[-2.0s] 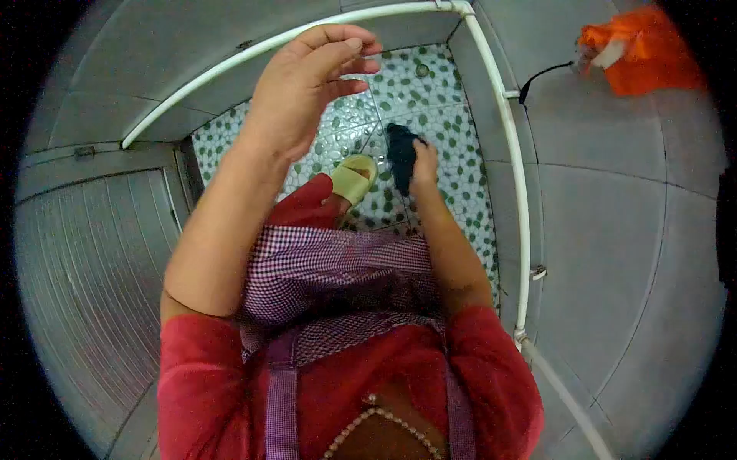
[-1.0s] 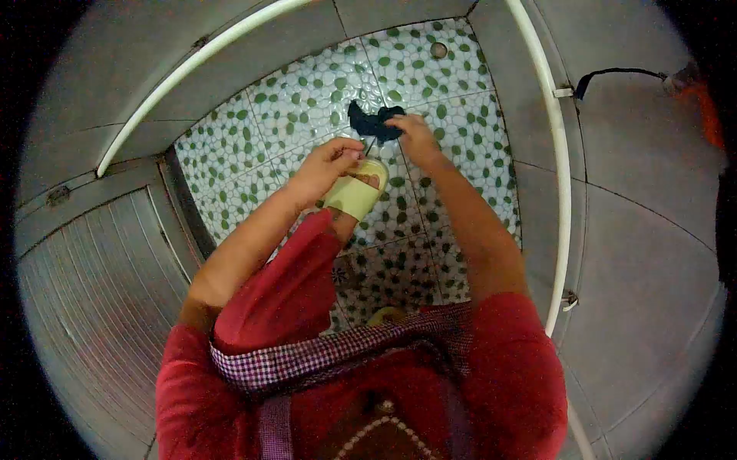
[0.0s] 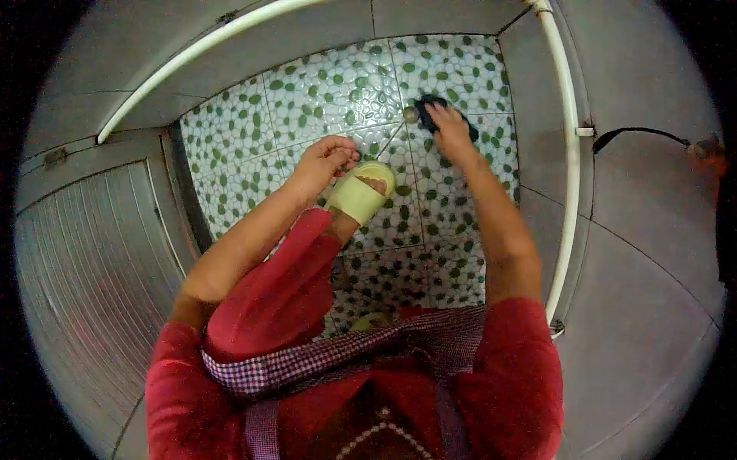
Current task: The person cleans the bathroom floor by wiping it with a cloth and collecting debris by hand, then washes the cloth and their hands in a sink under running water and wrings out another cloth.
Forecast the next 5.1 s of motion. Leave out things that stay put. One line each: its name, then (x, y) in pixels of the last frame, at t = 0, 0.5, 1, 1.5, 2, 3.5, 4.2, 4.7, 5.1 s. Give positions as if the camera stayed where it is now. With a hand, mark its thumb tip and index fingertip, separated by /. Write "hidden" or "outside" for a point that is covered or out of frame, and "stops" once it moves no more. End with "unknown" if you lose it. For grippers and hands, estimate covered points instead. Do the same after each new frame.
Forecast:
dark blue cloth: (442, 115) (459, 46) (359, 57) (506, 200) (503, 295) (466, 218) (499, 299) (499, 324) (495, 355)
left hand: (349, 151)/(354, 149) (297, 166)/(305, 164) (316, 161)/(322, 162) (395, 168)/(399, 169) (379, 228)/(394, 225) (513, 265)/(524, 275) (555, 258)/(577, 271) (539, 276)/(570, 285) (538, 275)/(571, 282)
right hand: (441, 136)/(430, 109) (435, 53)/(458, 46) (363, 78)/(355, 58) (488, 209)/(512, 203) (507, 281)/(516, 291) (453, 217)/(465, 206) (509, 291)/(512, 299) (488, 337)/(502, 332) (486, 354)/(496, 356)

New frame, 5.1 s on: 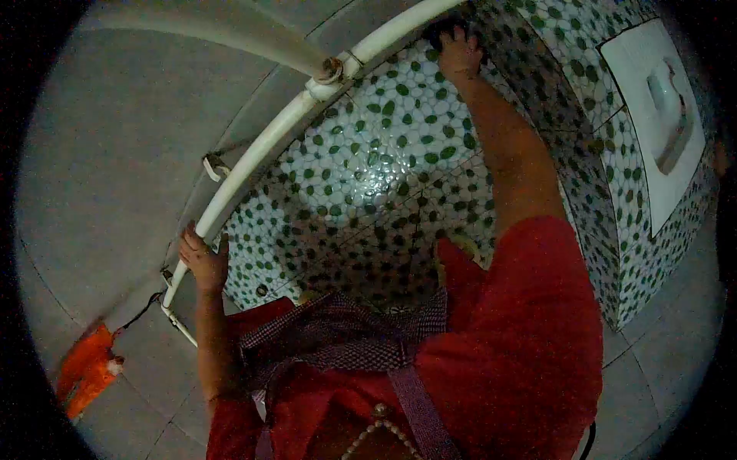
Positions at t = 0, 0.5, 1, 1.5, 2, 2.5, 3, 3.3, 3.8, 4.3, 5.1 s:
dark blue cloth: (447, 32) (404, 155) (390, 109) (394, 112) stops
small pale scrap of debris: hidden hidden hidden hidden (379, 127) (321, 200) (309, 222) (311, 226) (312, 231) (313, 230) (300, 226)
left hand: (222, 240)/(192, 222) (231, 203)/(213, 185) (231, 202)/(214, 186) (230, 205)/(214, 188) (282, 207)/(277, 188) (315, 226)/(315, 200) (301, 233)/(306, 223) (301, 241)/(297, 230) (305, 243)/(299, 231) (300, 238)/(296, 217) (289, 228)/(296, 227)
right hand: (448, 54)/(441, 35) (428, 173)/(409, 162) (399, 135)/(391, 113) (464, 57)/(463, 48) (386, 130)/(371, 117) (333, 199)/(317, 187) (322, 222)/(307, 204) (329, 225)/(315, 211) (320, 227)/(319, 222) (325, 229)/(325, 223) (397, 124)/(394, 104)

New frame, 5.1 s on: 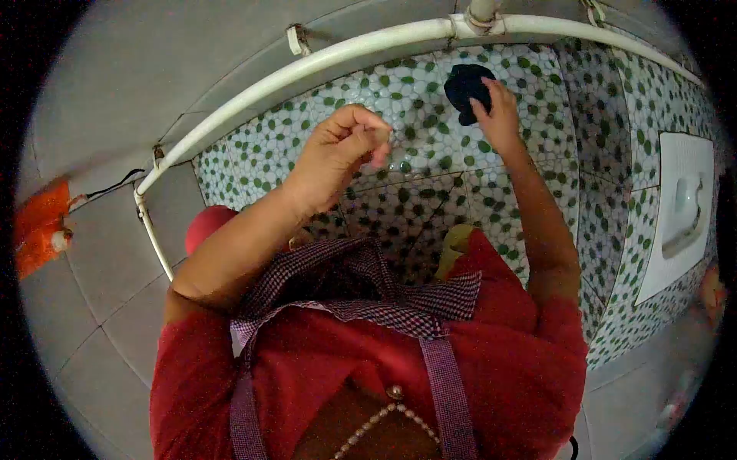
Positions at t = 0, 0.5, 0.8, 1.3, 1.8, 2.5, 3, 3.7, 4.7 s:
dark blue cloth: (470, 91) (465, 94) (464, 93) (465, 93) (464, 94) (465, 96) (511, 67) (438, 179) (506, 57)
small pale scrap of debris: (390, 135) (376, 117) (377, 117) (380, 123) (389, 127) (375, 109) hidden hidden hidden
left hand: (378, 130)/(382, 134) (370, 117)/(382, 102) (378, 128)/(386, 105) (381, 132)/(382, 112) (382, 131)/(387, 119) (359, 108)/(380, 105) (343, 97)/(351, 112) (367, 122)/(369, 135) (333, 135)/(334, 143)
right hand: (479, 100)/(484, 83) (465, 121)/(466, 96) (465, 121)/(466, 96) (463, 123)/(467, 94) (463, 123)/(467, 94) (465, 125)/(463, 99) (522, 93)/(520, 68) (463, 190)/(451, 169) (503, 84)/(505, 60)

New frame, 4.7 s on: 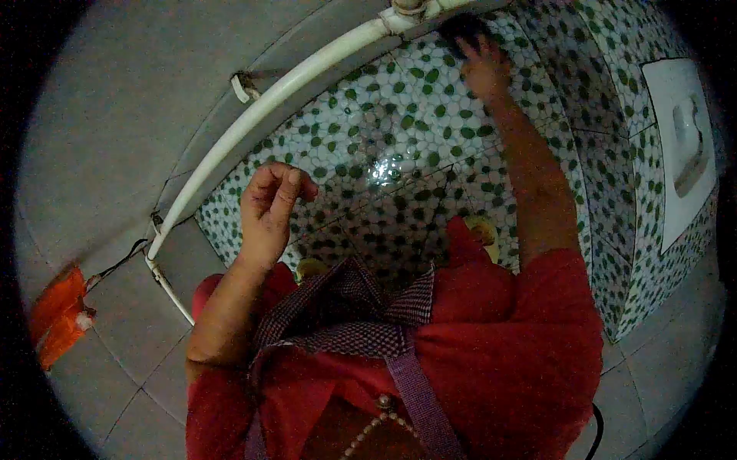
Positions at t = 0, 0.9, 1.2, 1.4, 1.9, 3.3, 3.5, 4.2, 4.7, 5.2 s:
dark blue cloth: (464, 34) (496, 26) (308, 92) (295, 102) (432, 22) (577, 203) (577, 301) (516, 171) (587, 299) (406, 154)
left hand: (295, 175)/(300, 182) (310, 190)/(313, 194) (318, 198)/(321, 203) (314, 192)/(316, 195) (311, 206)/(312, 206) (352, 165)/(352, 170) (349, 156)/(349, 162) (356, 165)/(356, 173) stops
right hand: (468, 63)/(462, 38) (483, 35)/(495, 25) (300, 82)/(309, 68) (300, 61)/(295, 62) (367, 38)/(398, 11) (551, 211)/(567, 202) (552, 286)/(566, 283) (511, 206)/(517, 191) (587, 276)/(588, 290) (416, 199)/(412, 174)

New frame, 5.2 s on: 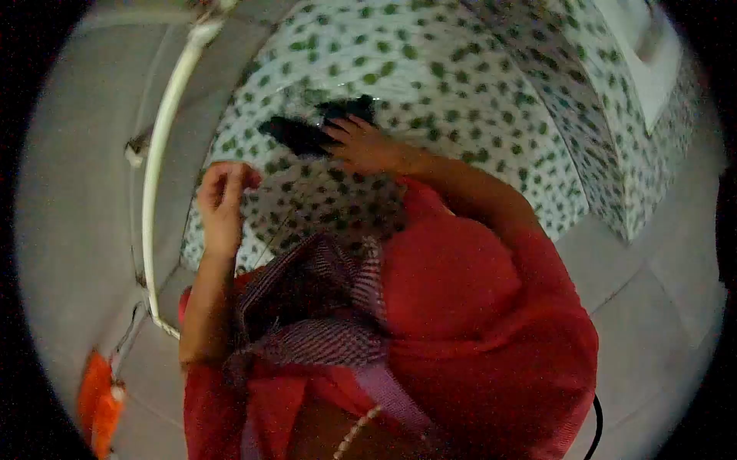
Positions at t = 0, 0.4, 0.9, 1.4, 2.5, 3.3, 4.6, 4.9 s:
dark blue cloth: (317, 128) (462, 34) (307, 186) (195, 149) (229, 308) (257, 323) (249, 299) (246, 311)
left hand: (235, 168)/(243, 171) (220, 172)/(227, 174) (294, 227)/(289, 220) (243, 280)/(243, 273) (244, 401)/(244, 396) (289, 303)/(288, 301) (281, 312)/(280, 308) (270, 319)/(278, 319)
right hand: (344, 165)/(332, 143) (446, 71)/(457, 43) (355, 191)/(338, 177) (262, 152)/(252, 118) (294, 256)/(270, 253) (311, 271)/(288, 260) (294, 231)/(264, 235) (291, 246)/(270, 251)

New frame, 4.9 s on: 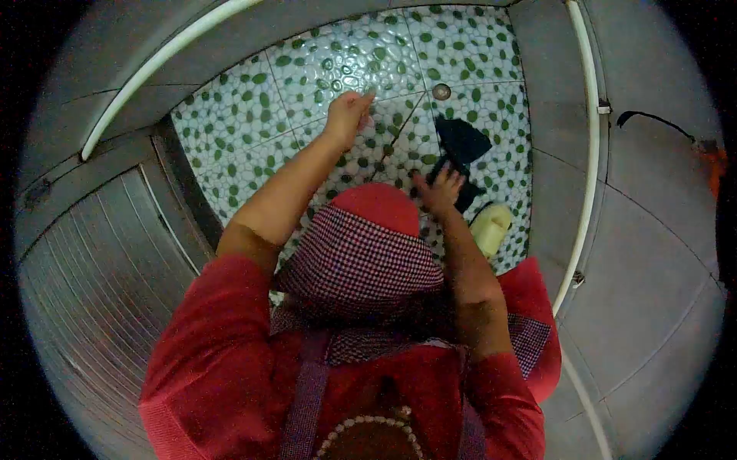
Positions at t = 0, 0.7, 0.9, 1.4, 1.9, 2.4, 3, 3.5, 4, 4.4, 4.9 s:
dark blue cloth: (458, 158) (510, 88) (483, 115) (495, 111) (495, 111) (478, 111) (376, 63) (352, 85) (203, 255) (208, 191) (184, 187)
small round metal cap: (441, 92) (441, 92) (441, 92) (485, 26) (498, 32) (503, 18) (503, 18) (503, 18) hidden hidden hidden
small pale scrap of debris: hidden (425, 129) (448, 139) hidden hidden hidden hidden hidden hidden hidden hidden
left hand: (372, 94)/(363, 108) (431, 94)/(425, 112) (446, 112)/(442, 125) (382, 174)/(376, 188) (376, 193)/(369, 204) (351, 206)/(338, 211) (366, 214)/(353, 207) (137, 263)/(140, 247) (143, 192)/(155, 200) (198, 135)/(216, 145) (180, 154)/(188, 157)
right hand: (422, 177)/(439, 161) (457, 98)/(472, 81) (445, 108)/(449, 90) (484, 34)/(487, 21) (498, 37)/(504, 35) (431, 129)/(428, 100) (338, 83)/(343, 57) (376, 60)/(379, 42) (293, 211)/(271, 204) (311, 134)/(283, 129) (277, 111)/(261, 115)

